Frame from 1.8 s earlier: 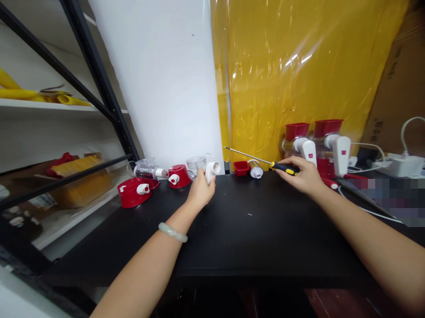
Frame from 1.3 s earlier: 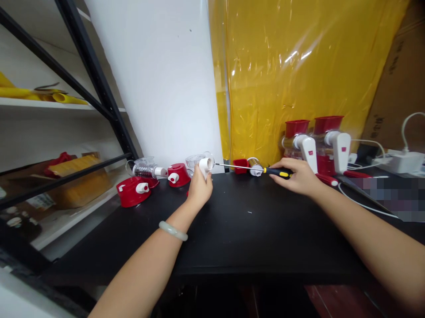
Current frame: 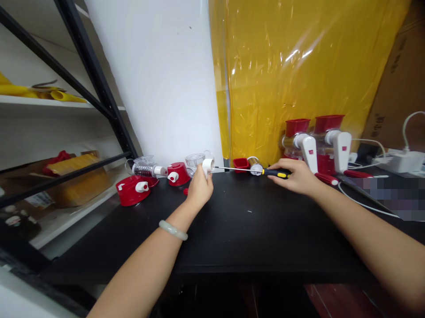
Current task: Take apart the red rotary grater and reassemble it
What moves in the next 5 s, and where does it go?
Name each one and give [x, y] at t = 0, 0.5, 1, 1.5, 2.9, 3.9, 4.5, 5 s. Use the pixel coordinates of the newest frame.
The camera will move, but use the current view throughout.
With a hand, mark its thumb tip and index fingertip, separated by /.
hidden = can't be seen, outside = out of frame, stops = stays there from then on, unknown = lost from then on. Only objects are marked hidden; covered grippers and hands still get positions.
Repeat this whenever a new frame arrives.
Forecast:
black and yellow screwdriver: [262, 171] [258, 167] stops
right hand: [270, 177]/[268, 173] [275, 166]/[274, 160] [280, 160]/[281, 153] [279, 159]/[280, 159] [278, 160]/[279, 159] [280, 157]/[280, 165] [280, 159]/[281, 160] [279, 159]/[283, 166]

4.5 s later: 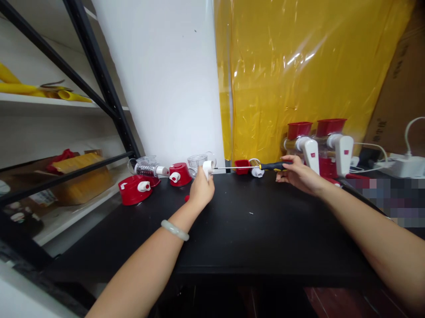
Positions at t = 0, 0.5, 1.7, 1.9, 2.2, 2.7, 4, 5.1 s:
right hand: [282, 161]/[284, 162] [282, 161]/[285, 169] [281, 162]/[286, 165] [284, 160]/[285, 161] [282, 160]/[284, 167] [282, 162]/[282, 160] [279, 167]/[279, 166] [279, 163]/[283, 173]

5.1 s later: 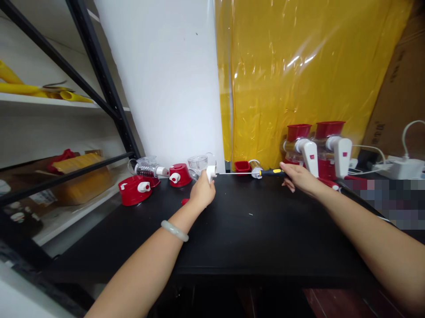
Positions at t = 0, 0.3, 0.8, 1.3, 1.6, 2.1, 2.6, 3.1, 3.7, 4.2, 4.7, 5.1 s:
right hand: [278, 164]/[283, 175] [277, 169]/[278, 167] [279, 165]/[281, 163] [277, 169]/[278, 168] [276, 165]/[278, 173] [276, 165]/[277, 174] [273, 168]/[280, 176] [274, 167]/[278, 179] [272, 169]/[279, 180] [273, 171]/[277, 175] [274, 171]/[277, 164] [274, 168]/[280, 176]

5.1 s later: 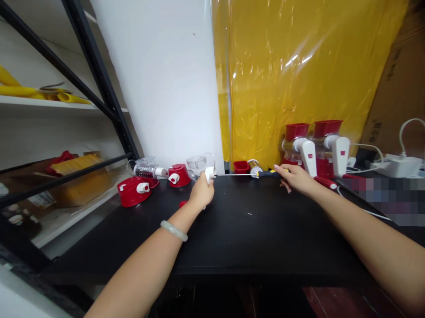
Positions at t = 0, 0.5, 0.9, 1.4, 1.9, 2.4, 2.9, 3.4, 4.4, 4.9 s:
black and yellow screwdriver: [256, 174] [257, 174] [264, 172] [283, 174] [289, 178] [289, 177] [289, 177] [288, 177] [287, 172] [289, 171]
white crank handle with red grip: [206, 181] [206, 182] [209, 183] [216, 195] [212, 201] stops
small metal screw: [249, 214] [249, 214] [249, 214] [249, 214] [249, 214] [252, 215] [243, 209] [246, 209] [243, 198] [242, 197]
left hand: [211, 181]/[210, 177] [211, 182]/[210, 177] [213, 184]/[210, 180] [222, 197]/[220, 193] [246, 208]/[247, 202] [252, 214]/[250, 214] [244, 210]/[241, 205] [245, 208]/[245, 208] [243, 198]/[241, 199] [242, 197]/[240, 198]
right hand: [272, 167]/[279, 175] [273, 168]/[279, 176] [279, 159]/[285, 171] [300, 151]/[304, 159] [301, 152]/[307, 159] [302, 152]/[308, 160] [302, 152]/[307, 160] [301, 152]/[307, 161] [308, 149]/[312, 158] [311, 148]/[315, 157]

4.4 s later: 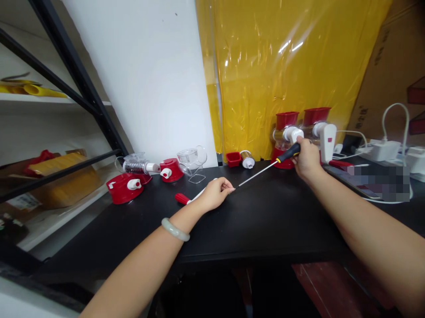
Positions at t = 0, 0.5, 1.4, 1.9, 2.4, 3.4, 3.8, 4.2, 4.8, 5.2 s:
black and yellow screwdriver: [276, 162] [277, 160] [276, 161] [277, 161] [273, 154] [255, 152] stops
white crank handle with red grip: [199, 194] [199, 194] [199, 194] [199, 194] [208, 186] [197, 169] stops
small metal screw: [234, 189] [234, 188] [234, 189] [234, 186] [228, 170] [203, 160] [202, 159] hidden hidden hidden
left hand: [234, 189]/[232, 191] [233, 188]/[231, 190] [232, 189]/[230, 191] [229, 181]/[226, 183] [214, 188]/[211, 185] [204, 166]/[199, 161] stops
right hand: [296, 138]/[299, 146] [298, 137]/[302, 145] [298, 136]/[297, 146] [299, 135]/[302, 145] [299, 132]/[299, 143] [288, 140]/[284, 144] stops

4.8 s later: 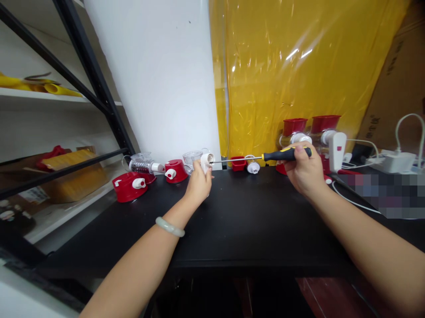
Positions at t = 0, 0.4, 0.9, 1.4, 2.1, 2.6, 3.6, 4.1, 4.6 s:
right hand: [298, 146]/[294, 150] [298, 146]/[295, 151] [298, 145]/[295, 150] [296, 146]/[295, 146] [300, 144]/[288, 144] [296, 145]/[285, 145] [298, 153]/[292, 146] [289, 156]/[293, 145] [281, 156]/[285, 150]

